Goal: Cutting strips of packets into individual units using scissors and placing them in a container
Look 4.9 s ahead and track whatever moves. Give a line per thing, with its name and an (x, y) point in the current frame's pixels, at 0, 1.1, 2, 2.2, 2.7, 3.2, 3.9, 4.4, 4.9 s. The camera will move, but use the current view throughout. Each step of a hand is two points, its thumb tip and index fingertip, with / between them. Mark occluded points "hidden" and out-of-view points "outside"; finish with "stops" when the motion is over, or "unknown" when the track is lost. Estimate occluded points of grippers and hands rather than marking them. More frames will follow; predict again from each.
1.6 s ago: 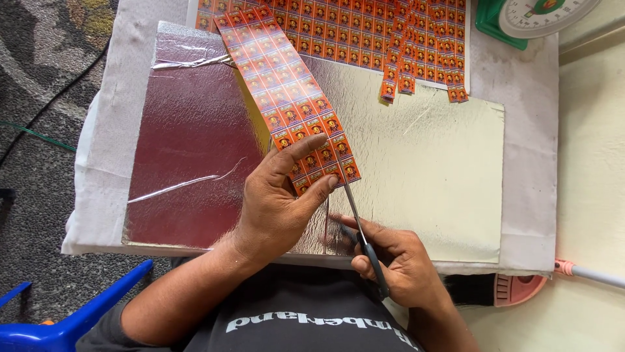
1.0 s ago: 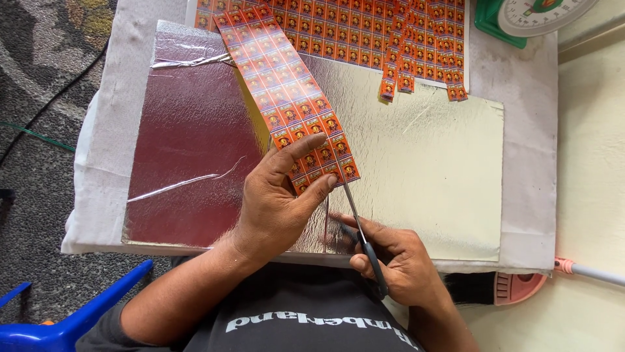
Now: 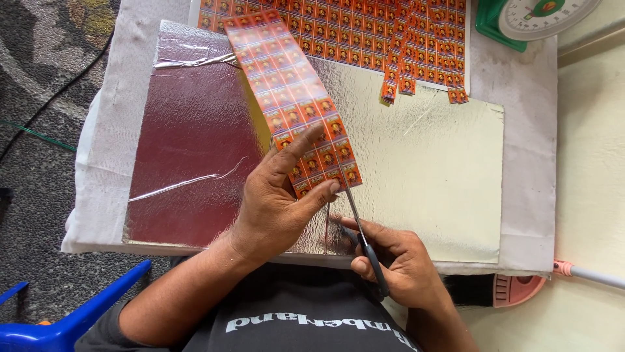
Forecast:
black-handled scissors: (362, 237) (363, 236) (364, 237) (364, 236) (366, 237) (369, 241) (370, 244) stops
wide sheet of orange packet labels: (295, 103) (299, 108) (303, 101) (303, 100) (307, 111) (311, 110) (311, 116) (314, 118) (316, 119)
left hand: (336, 186)/(318, 129) (328, 176)/(323, 136) (334, 187)/(329, 141) (335, 187)/(329, 141) (327, 177)/(319, 136) (333, 188)/(330, 142) (328, 180)/(323, 144) (331, 187)/(328, 146) (332, 187)/(329, 146)
right hand: (350, 260)/(339, 219) (351, 261)/(338, 218) (353, 262)/(347, 221) (352, 262)/(343, 219) (354, 261)/(346, 219) (356, 260)/(347, 224) (354, 263)/(347, 229) (354, 260)/(349, 240) (354, 257)/(348, 238)

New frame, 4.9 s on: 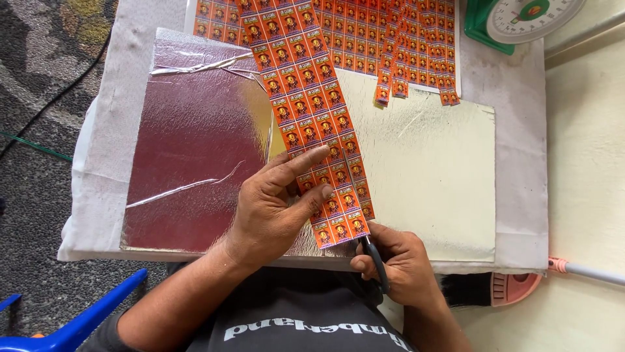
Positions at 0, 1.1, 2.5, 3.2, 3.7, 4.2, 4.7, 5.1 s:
black-handled scissors: (369, 248) (376, 256) (376, 253) (382, 265) (384, 271) (386, 272) stops
wide sheet of orange packet labels: (312, 122) (320, 127) (319, 126) (320, 125) (324, 128) (325, 129) (329, 132) (331, 132)
left hand: (329, 189)/(325, 149) (335, 198)/(332, 155) (335, 194)/(331, 153) (332, 190)/(331, 145) (336, 199)/(338, 154) (337, 199)/(337, 153) (342, 202)/(343, 158) (344, 203)/(343, 157)
right hand: (353, 258)/(347, 240) (354, 257)/(345, 222) (356, 256)/(347, 217) (356, 266)/(348, 233) (358, 268)/(348, 227) (360, 262)/(349, 222) stops

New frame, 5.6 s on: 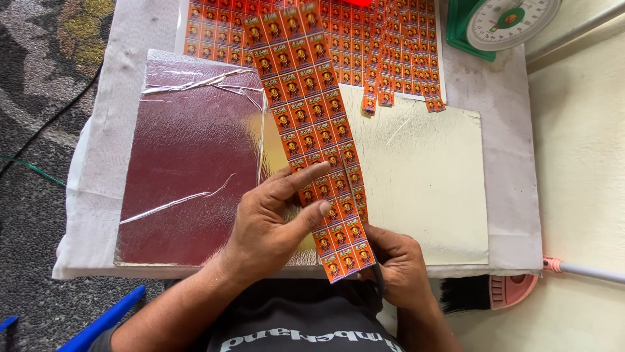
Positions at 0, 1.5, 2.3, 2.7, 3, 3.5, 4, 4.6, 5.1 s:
black-handled scissors: (377, 274) hidden (375, 260) (376, 261) (376, 259) (377, 255) (377, 258) (379, 263) (378, 263)
wide sheet of orange packet labels: (316, 147) (322, 160) (327, 173) (330, 173) (329, 178) (336, 191) (335, 193) (343, 213) (341, 214)
left hand: (328, 205)/(325, 164) (329, 210)/(326, 167) (332, 218)/(330, 170) (331, 215)/(330, 171) (328, 198)/(326, 152) (337, 209)/(337, 166) (335, 208)/(334, 163) (336, 200)/(336, 151) (334, 199)/(334, 150)

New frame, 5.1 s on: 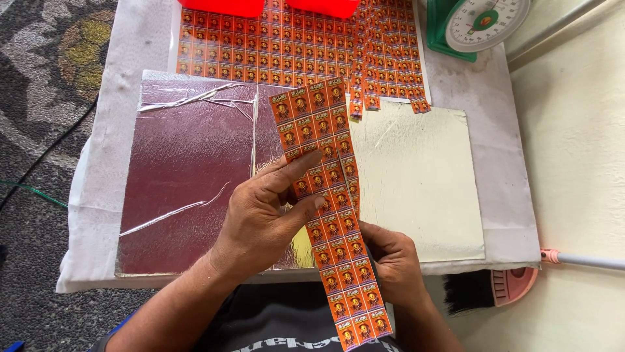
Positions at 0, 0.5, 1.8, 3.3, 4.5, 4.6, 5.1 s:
black-handled scissors: (371, 260) (372, 254) (371, 253) (370, 251) stops
wide sheet of orange packet labels: (329, 212) (335, 221) (338, 225) (336, 230) (338, 234) (338, 234) (334, 238)
left hand: (322, 199)/(319, 152) (329, 207)/(327, 160) (330, 209)/(328, 165) (325, 196)/(318, 150) (325, 201)/(322, 157) (326, 200)/(321, 156) (320, 190)/(314, 145)
right hand: (335, 262)/(337, 222) (335, 258)/(336, 222) (336, 255)/(338, 217) (332, 258)/(333, 214) (334, 251)/(335, 212) stops

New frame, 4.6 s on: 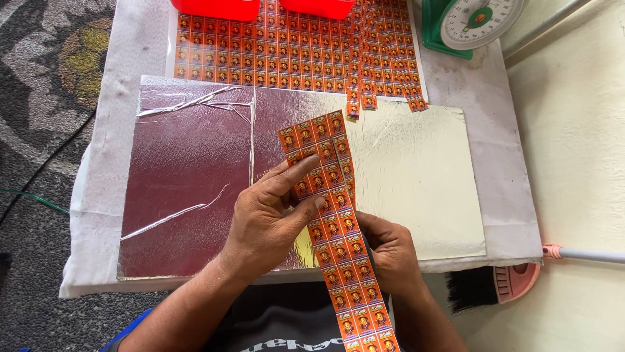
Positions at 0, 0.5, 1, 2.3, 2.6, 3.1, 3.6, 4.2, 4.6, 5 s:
black-handled scissors: (367, 246) (364, 247) (363, 244) (358, 238) (358, 237) (353, 225) (351, 222) (369, 211) (429, 195) (431, 196)
wide sheet of orange packet labels: (336, 233) (332, 236) (336, 242) (331, 240) (331, 240) (333, 241) (333, 239) (312, 213) (380, 179) (385, 196)
narrow strip of orange packet labels: hidden hidden hidden hidden hidden hidden hidden (324, 179) (346, 219) (344, 196)
left hand: (323, 199)/(317, 156) (318, 189)/(310, 144) (322, 196)/(319, 151) (318, 195)/(312, 149) (318, 195)/(311, 150) (319, 196)/(315, 152) (319, 195)/(314, 152) (297, 182)/(281, 136) (329, 212)/(321, 171) (359, 249)/(352, 202)
right hand: (331, 251)/(333, 212) (333, 248)/(328, 218) (332, 249)/(330, 213) (325, 238)/(320, 206) (323, 238)/(319, 204) (325, 233)/(321, 198) (322, 232)/(318, 199) (362, 254)/(354, 216) (399, 225)/(412, 202) (406, 224)/(413, 203)

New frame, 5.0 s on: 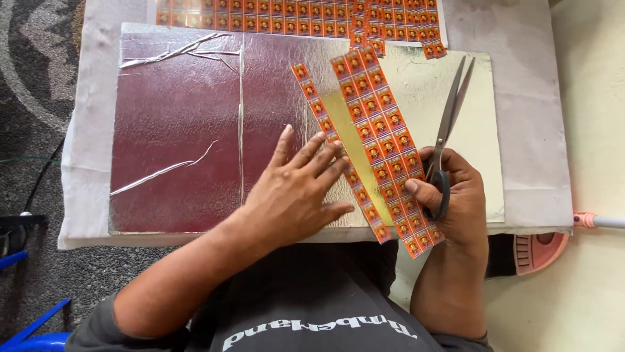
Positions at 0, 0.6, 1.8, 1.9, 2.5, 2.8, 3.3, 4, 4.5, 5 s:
black-handled scissors: (438, 151) (431, 154) (352, 41) (345, 48) (356, 50) (364, 53) (354, 53) (350, 86) (341, 92) (339, 89)
wide sheet of orange packet labels: (387, 152) (378, 147) (300, 37) (292, 31) (298, 10) outside outside outside outside outside
narrow strip of orange packet labels: (341, 153) (322, 96) (348, 153) stops
left hand: (354, 209)/(349, 159) (337, 133)/(335, 87) (315, 85)/(289, 22) (309, 82)/(285, 18) (313, 74)/(301, 16) (320, 65)/outside (306, 46)/outside (284, 25)/outside (296, 26)/outside (300, 32)/outside
right hand: (409, 182)/(418, 159) (402, 189)/(413, 162) (331, 74)/(336, 43) (328, 86)/(331, 52) (335, 84)/(341, 60) (339, 84)/(349, 57) (342, 79)/(340, 60) (345, 113)/(334, 95) (331, 114)/(323, 100) (329, 108)/(317, 94)

